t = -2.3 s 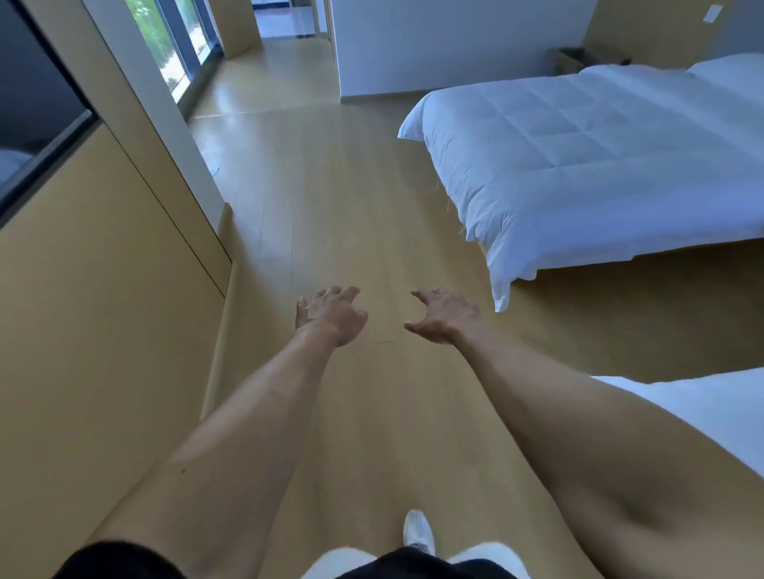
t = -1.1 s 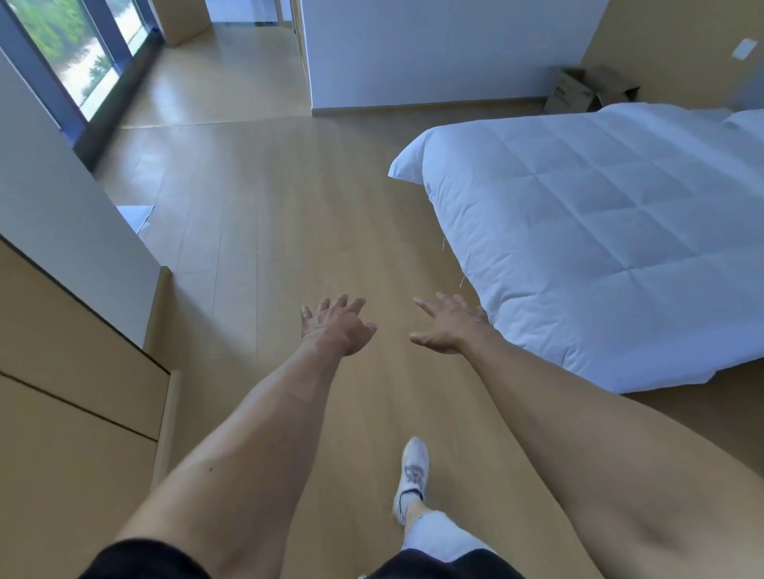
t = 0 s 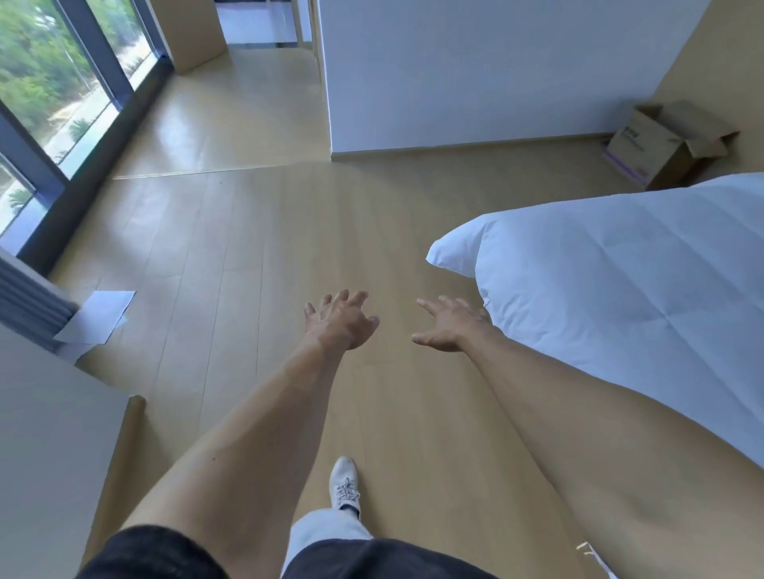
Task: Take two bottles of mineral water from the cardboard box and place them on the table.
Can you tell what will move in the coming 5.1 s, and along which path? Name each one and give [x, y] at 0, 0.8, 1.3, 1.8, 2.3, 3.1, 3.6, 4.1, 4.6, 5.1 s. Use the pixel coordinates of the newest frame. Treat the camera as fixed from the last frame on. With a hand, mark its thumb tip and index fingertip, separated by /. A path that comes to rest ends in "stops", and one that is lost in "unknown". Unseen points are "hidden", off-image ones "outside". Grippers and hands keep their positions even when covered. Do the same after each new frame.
left hand: [376, 314]/[364, 292] [376, 155]/[371, 149] [408, 107]/[405, 104] [443, 74]/[444, 73] [494, 69]/[499, 68] [579, 54]/[583, 54] [618, 44]/[624, 46] [650, 42]/[651, 45] [673, 51]/[677, 53] [687, 66]/[691, 69]
right hand: [413, 335]/[421, 297] [398, 165]/[408, 156] [426, 119]/[434, 114] [456, 85]/[468, 84] [503, 78]/[515, 79] [585, 61]/[597, 63] [628, 47]/[642, 48] [658, 49]/[669, 51] [685, 56]/[695, 60] [698, 69]/[707, 76]

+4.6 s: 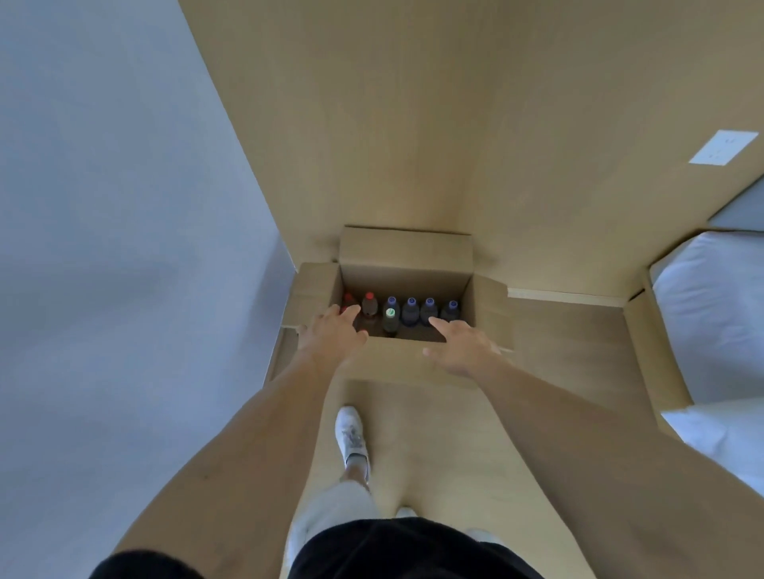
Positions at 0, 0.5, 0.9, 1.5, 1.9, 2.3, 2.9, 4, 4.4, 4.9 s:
red-capped water bottle with red and white label: hidden hidden hidden hidden hidden [371, 330] [379, 337] [375, 290] [389, 246] [404, 211]
red-capped water bottle with red and white label: hidden [363, 337] [363, 337] [363, 337] [361, 340] [395, 345] [414, 338] [415, 300] [422, 258] [446, 223]
left hand: [362, 331]/[356, 307] [361, 260]/[360, 245] [355, 296]/[355, 281] [348, 327]/[353, 326] [347, 329]/[348, 332] [362, 330]/[364, 328] [376, 347]/[384, 329] [377, 295]/[381, 287] [397, 233]/[396, 246] [412, 205]/[413, 210]
right hand: [423, 348]/[431, 316] [408, 274]/[420, 260] [396, 302]/[402, 290] [373, 344]/[371, 329] [361, 344]/[356, 333] [398, 350]/[392, 337] [416, 347]/[410, 330] [413, 307]/[412, 297] [421, 260]/[419, 253] [445, 206]/[439, 224]

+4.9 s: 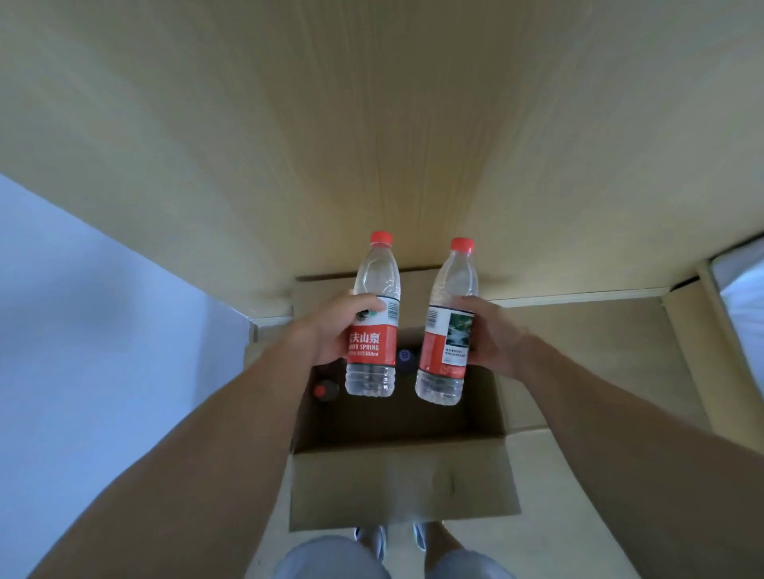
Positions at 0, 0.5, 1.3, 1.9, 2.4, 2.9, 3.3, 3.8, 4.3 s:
red-capped water bottle with red and white label: [375, 320] [408, 297] outside hidden hidden hidden hidden hidden hidden
red-capped water bottle with red and white label: [449, 326] [502, 331] outside hidden hidden hidden hidden hidden hidden
left hand: [387, 311]/[391, 309] [430, 287]/[430, 295] outside unknown
right hand: [446, 304]/[436, 314] [486, 317]/[472, 317] outside unknown

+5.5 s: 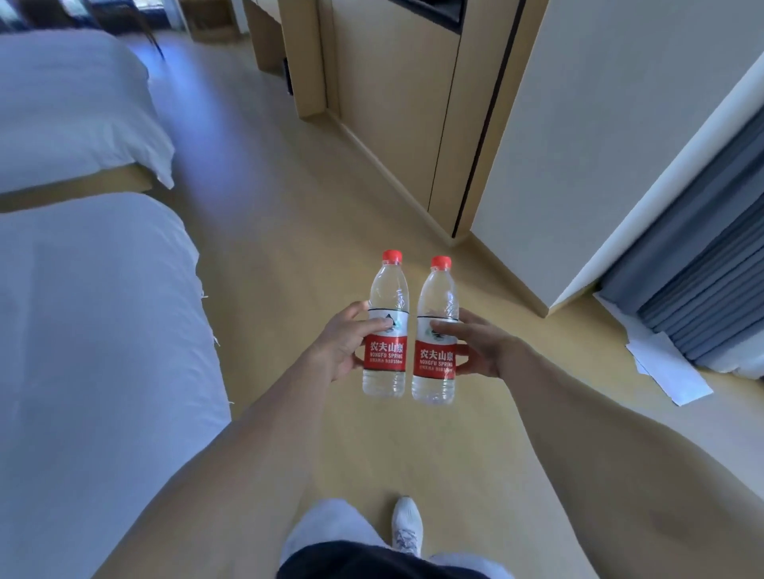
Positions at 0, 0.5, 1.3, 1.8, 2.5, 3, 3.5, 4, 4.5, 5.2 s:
red-capped water bottle with red and white label: [387, 328] [338, 249] [259, 143] [242, 90] [199, 43] [198, 30] [194, 6] outside outside outside
red-capped water bottle with red and white label: [436, 334] [371, 247] [290, 146] [270, 92] [226, 45] [221, 33] [216, 8] [214, 1] outside outside
left hand: [394, 326]/[383, 308] [346, 245]/[334, 238] [265, 137]/[256, 137] [246, 86]/[239, 85] [202, 39]/[197, 40] [200, 25]/[196, 28] [197, 2]/[193, 3] outside outside outside
right hand: [429, 329]/[430, 319] [365, 243]/[362, 239] [284, 140]/[287, 143] [264, 86]/[267, 92] [220, 40]/[223, 46] [216, 28]/[219, 35] [213, 2]/[216, 8] outside/[214, 2] outside outside

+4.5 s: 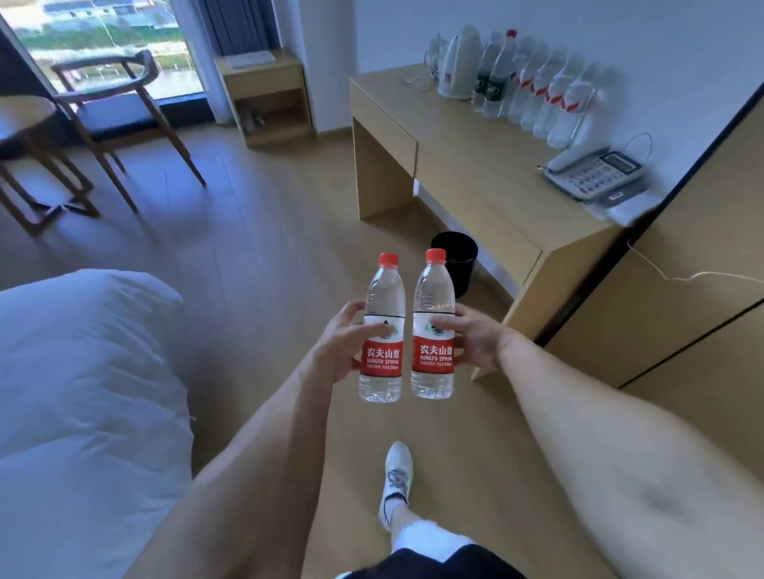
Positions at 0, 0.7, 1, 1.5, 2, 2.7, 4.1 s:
red-capped water bottle with red and white label: [383, 331] [367, 185] [383, 151] [430, 115] [473, 90] [494, 91] [492, 79]
red-capped water bottle with red and white label: [433, 327] [402, 190] [412, 163] [452, 130] [497, 100] [509, 103] [504, 88]
left hand: [394, 335]/[381, 310] [373, 184]/[368, 173] [387, 149]/[388, 141] [429, 116]/[437, 109] [468, 94]/[480, 86] [482, 99]/[501, 87] [507, 63]/[517, 55]
right hand: [430, 324]/[427, 314] [397, 181]/[399, 187] [407, 154]/[411, 161] [446, 121]/[457, 131] [487, 99]/[507, 96] [497, 108]/[520, 102] [508, 84]/[521, 71]

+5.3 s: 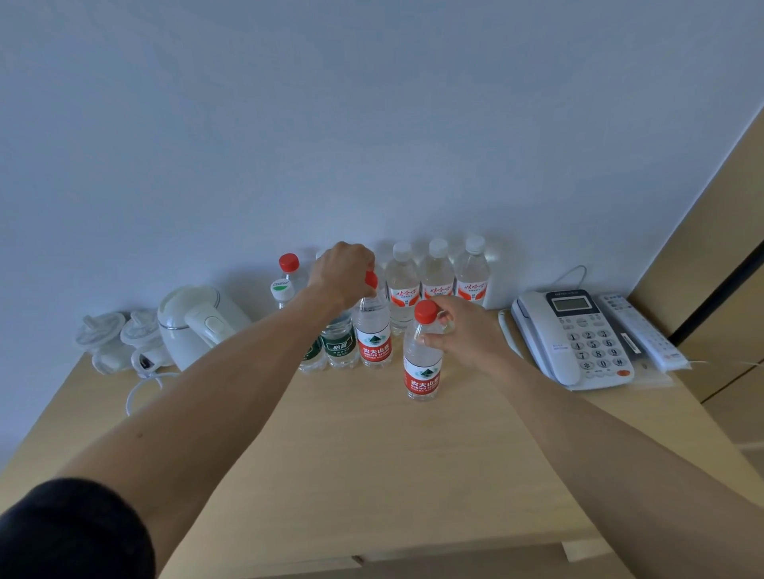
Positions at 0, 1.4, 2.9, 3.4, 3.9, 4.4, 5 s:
red-capped water bottle with red and white label: [423, 352] [401, 314] stops
left hand: [371, 291]/[367, 268] [370, 304]/[370, 270] [367, 303]/[367, 271] [367, 301]/[367, 272] [370, 267]/[362, 242] [399, 213]/[394, 190] [644, 283]/[646, 251]
right hand: [418, 338]/[423, 311] [411, 309]/[404, 266] [413, 310]/[407, 265] [414, 308]/[408, 265] [409, 302]/[405, 254] [452, 258]/[452, 216] [694, 328]/[716, 294]

